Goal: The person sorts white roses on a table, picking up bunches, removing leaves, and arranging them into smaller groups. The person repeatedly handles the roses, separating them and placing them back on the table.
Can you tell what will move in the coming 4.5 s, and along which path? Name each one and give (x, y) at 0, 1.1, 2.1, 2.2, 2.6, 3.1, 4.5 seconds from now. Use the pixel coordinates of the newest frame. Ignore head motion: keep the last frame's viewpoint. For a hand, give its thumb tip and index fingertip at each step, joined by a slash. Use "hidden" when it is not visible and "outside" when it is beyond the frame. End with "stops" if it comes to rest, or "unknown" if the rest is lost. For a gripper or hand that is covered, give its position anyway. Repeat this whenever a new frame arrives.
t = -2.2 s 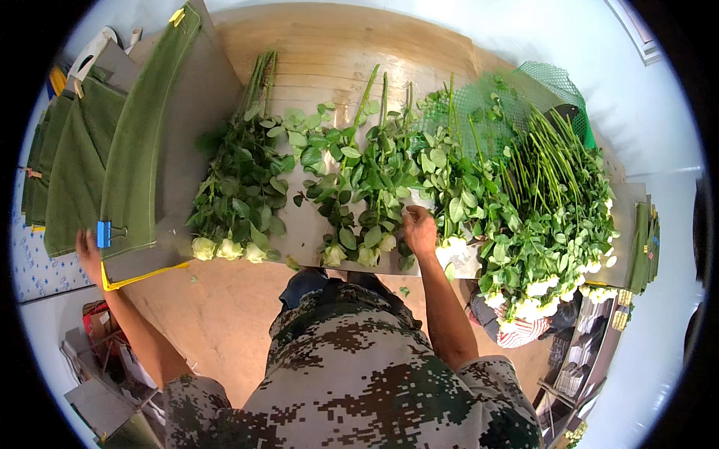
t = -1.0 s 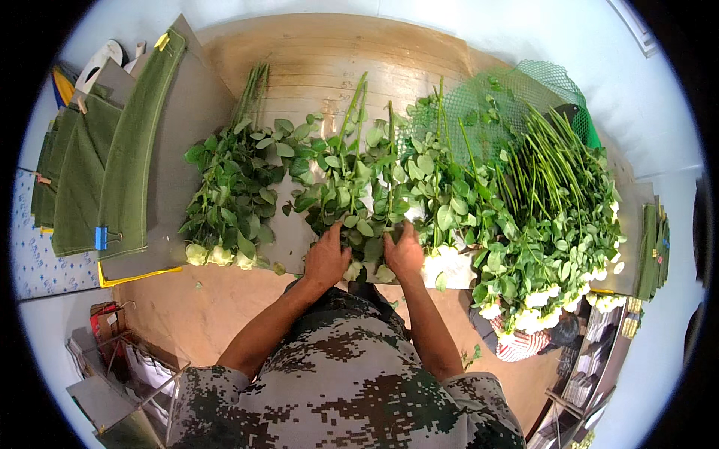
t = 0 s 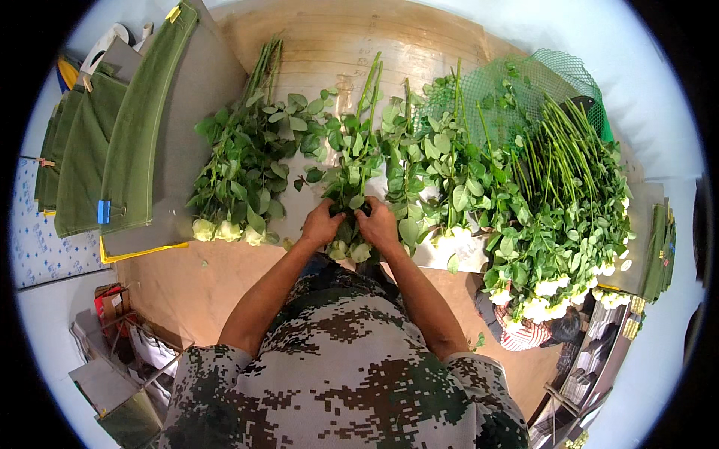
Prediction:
small bunch of white roses: (452, 168) (452, 168) (414, 177) (416, 176) (407, 176) (406, 177) (425, 178)
left hand: (343, 214)/(331, 202) (343, 214)/(321, 197) (385, 216)/(377, 189) (402, 223)/(393, 196) (403, 216)/(387, 190) (392, 206)/(384, 193) (349, 204)/(341, 194)
right hand: (359, 211)/(365, 200) (416, 199)/(425, 189) (409, 205)/(412, 204) (415, 203)/(417, 202) (418, 211)/(422, 205) (411, 215)/(416, 210) (420, 214)/(422, 213)

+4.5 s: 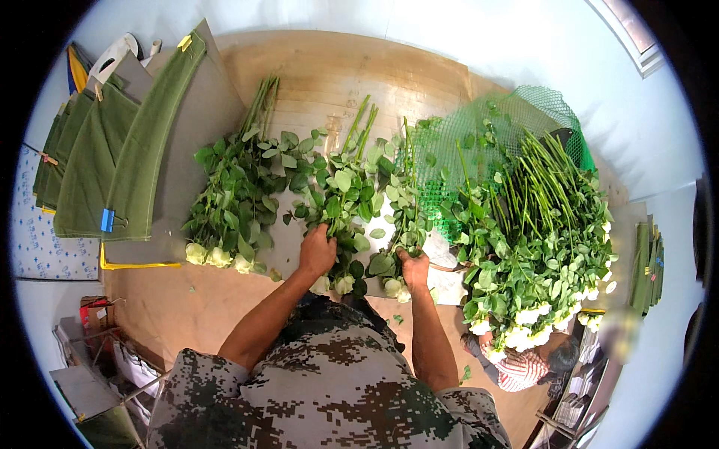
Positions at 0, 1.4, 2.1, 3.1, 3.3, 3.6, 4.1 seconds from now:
small bunch of white roses: (406, 216) (326, 195) (279, 210) (302, 196) (292, 201) (316, 200) (48, 249)
single white rose: hidden (480, 228) (381, 197) (397, 208) (397, 208) (397, 208) hidden
single white rose: hidden hidden hidden (490, 256) (458, 220) (357, 176) hidden
left hand: (333, 239)/(326, 230) (337, 219)/(341, 216) (295, 235)/(295, 227) (313, 230)/(308, 222) (322, 233)/(317, 224) (340, 251)/(334, 230) (77, 292)/(76, 271)
right hand: (401, 250)/(404, 250) (480, 262)/(483, 258) (389, 210)/(396, 202) (486, 273)/(476, 274) (452, 220)/(439, 224) (356, 177)/(347, 177) (396, 213)/(391, 210)

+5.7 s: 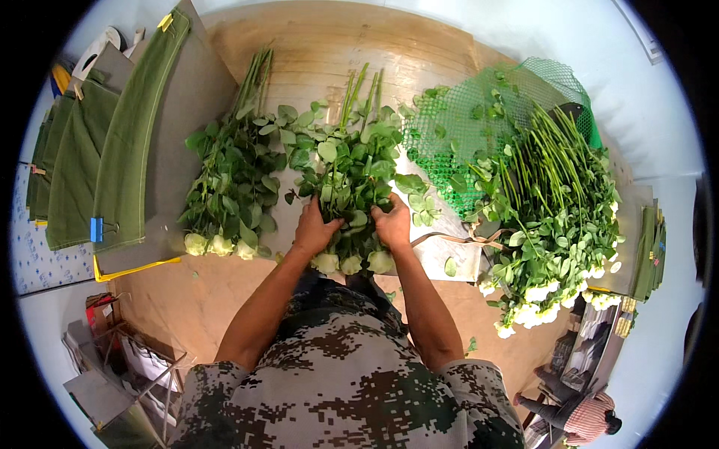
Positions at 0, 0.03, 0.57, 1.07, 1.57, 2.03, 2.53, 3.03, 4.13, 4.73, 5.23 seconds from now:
small bunch of white roses: (351, 182) (351, 182) (354, 176) (387, 174) (39, 317) (54, 153) hidden hidden hidden hidden hidden
left hand: (341, 221)/(316, 194) (341, 221)/(315, 194) (355, 223)/(338, 202) (367, 217)/(359, 183) (85, 358)/(65, 345) (57, 204)/(46, 198) (106, 226)/(100, 221) (262, 302)/(268, 301) (509, 260)/(499, 252) (559, 266)/(551, 266) (569, 264)/(553, 259)
right hand: (375, 210)/(383, 195) (375, 210)/(380, 196) (368, 212)/(368, 207) (388, 203)/(375, 197) (335, 200)/(326, 194) (357, 228)/(352, 230) (402, 276)/(401, 271) (503, 278)/(500, 280) (585, 248)/(588, 243) (561, 257)/(571, 244) (558, 261)/(557, 250)

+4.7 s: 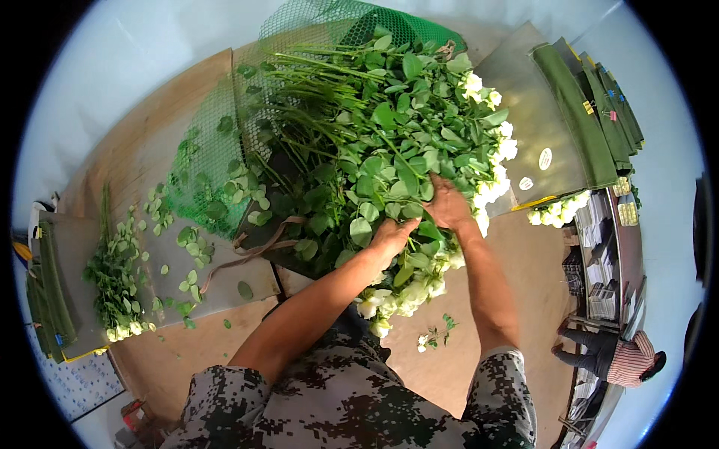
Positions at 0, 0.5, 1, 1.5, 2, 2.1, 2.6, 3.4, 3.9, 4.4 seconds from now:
leafy bunch of white roses: (388, 191) (384, 195) (373, 184) (233, 208) (173, 240) (176, 244) (169, 249) (155, 256) (162, 255) (140, 257)
left hand: (415, 216)/(413, 220) (407, 211)/(400, 212) (402, 218)/(401, 218) (257, 266)/(286, 250) (171, 267)/(173, 258) (174, 266)/(168, 254) (167, 271)/(169, 262) (125, 297)/(128, 289) (154, 282)/(159, 276) (129, 298)/(128, 282)
right hand: (419, 201)/(435, 174) (403, 212)/(403, 196) (416, 217)/(409, 200) (255, 265)/(263, 229) (184, 256)/(194, 241) (191, 260)/(201, 243) (184, 257)/(185, 257) (188, 258)/(195, 248) (180, 240)/(181, 241) (157, 269)/(163, 259)

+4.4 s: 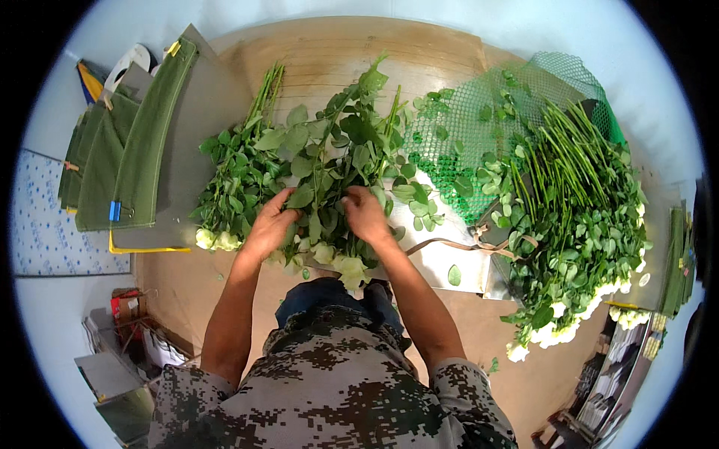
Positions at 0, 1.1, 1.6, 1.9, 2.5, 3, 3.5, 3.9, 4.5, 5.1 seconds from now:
leafy bunch of white roses: (335, 174) (340, 180) (272, 175) (280, 175) (332, 180) (337, 184) (333, 184) (331, 181) (337, 181) (326, 188)
left hand: (295, 214)/(300, 193) (321, 213)/(324, 199) (249, 207)/(257, 197) (263, 209)/(273, 202) (319, 213)/(324, 215) (325, 214)/(324, 209) (334, 221)/(336, 211) (326, 214)/(326, 212) (332, 226)/(333, 215) (329, 218)/(330, 215)
right hand: (345, 199)/(351, 191) (334, 192)/(334, 199) (319, 203)/(325, 191) (334, 202)/(336, 196) (333, 217)/(336, 206) (372, 208)/(376, 199) (349, 199)/(352, 198) (365, 196)/(373, 199) (337, 205)/(351, 201) (377, 215)/(384, 207)

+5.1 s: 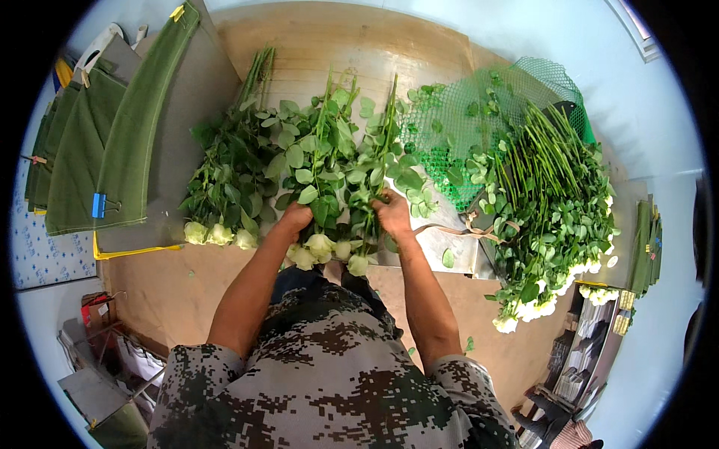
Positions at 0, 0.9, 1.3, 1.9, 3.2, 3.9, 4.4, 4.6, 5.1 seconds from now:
leafy bunch of white roses: (320, 174) (334, 169) (331, 166) (298, 167) (320, 163) (68, 166) hidden hidden hidden
single white rose: (379, 174) (363, 160) (374, 169) (393, 170) (403, 162) (403, 162) (403, 162) (410, 180) (353, 173)
left hand: (325, 204)/(323, 202) (335, 212)/(335, 202) (326, 212)/(326, 201) (292, 223)/(291, 205) (334, 211)/(335, 197) (79, 214)/(73, 195) (125, 235)/(113, 221) (136, 284)/(135, 281) (208, 297)/(200, 288)
right hand: (371, 200)/(376, 193) (343, 194)/(342, 190) (365, 189)/(366, 186) (385, 177)/(389, 180) (344, 203)/(343, 203) (322, 235)/(318, 228) (410, 217)/(413, 211) (406, 204)/(419, 199) (354, 189)/(355, 190)

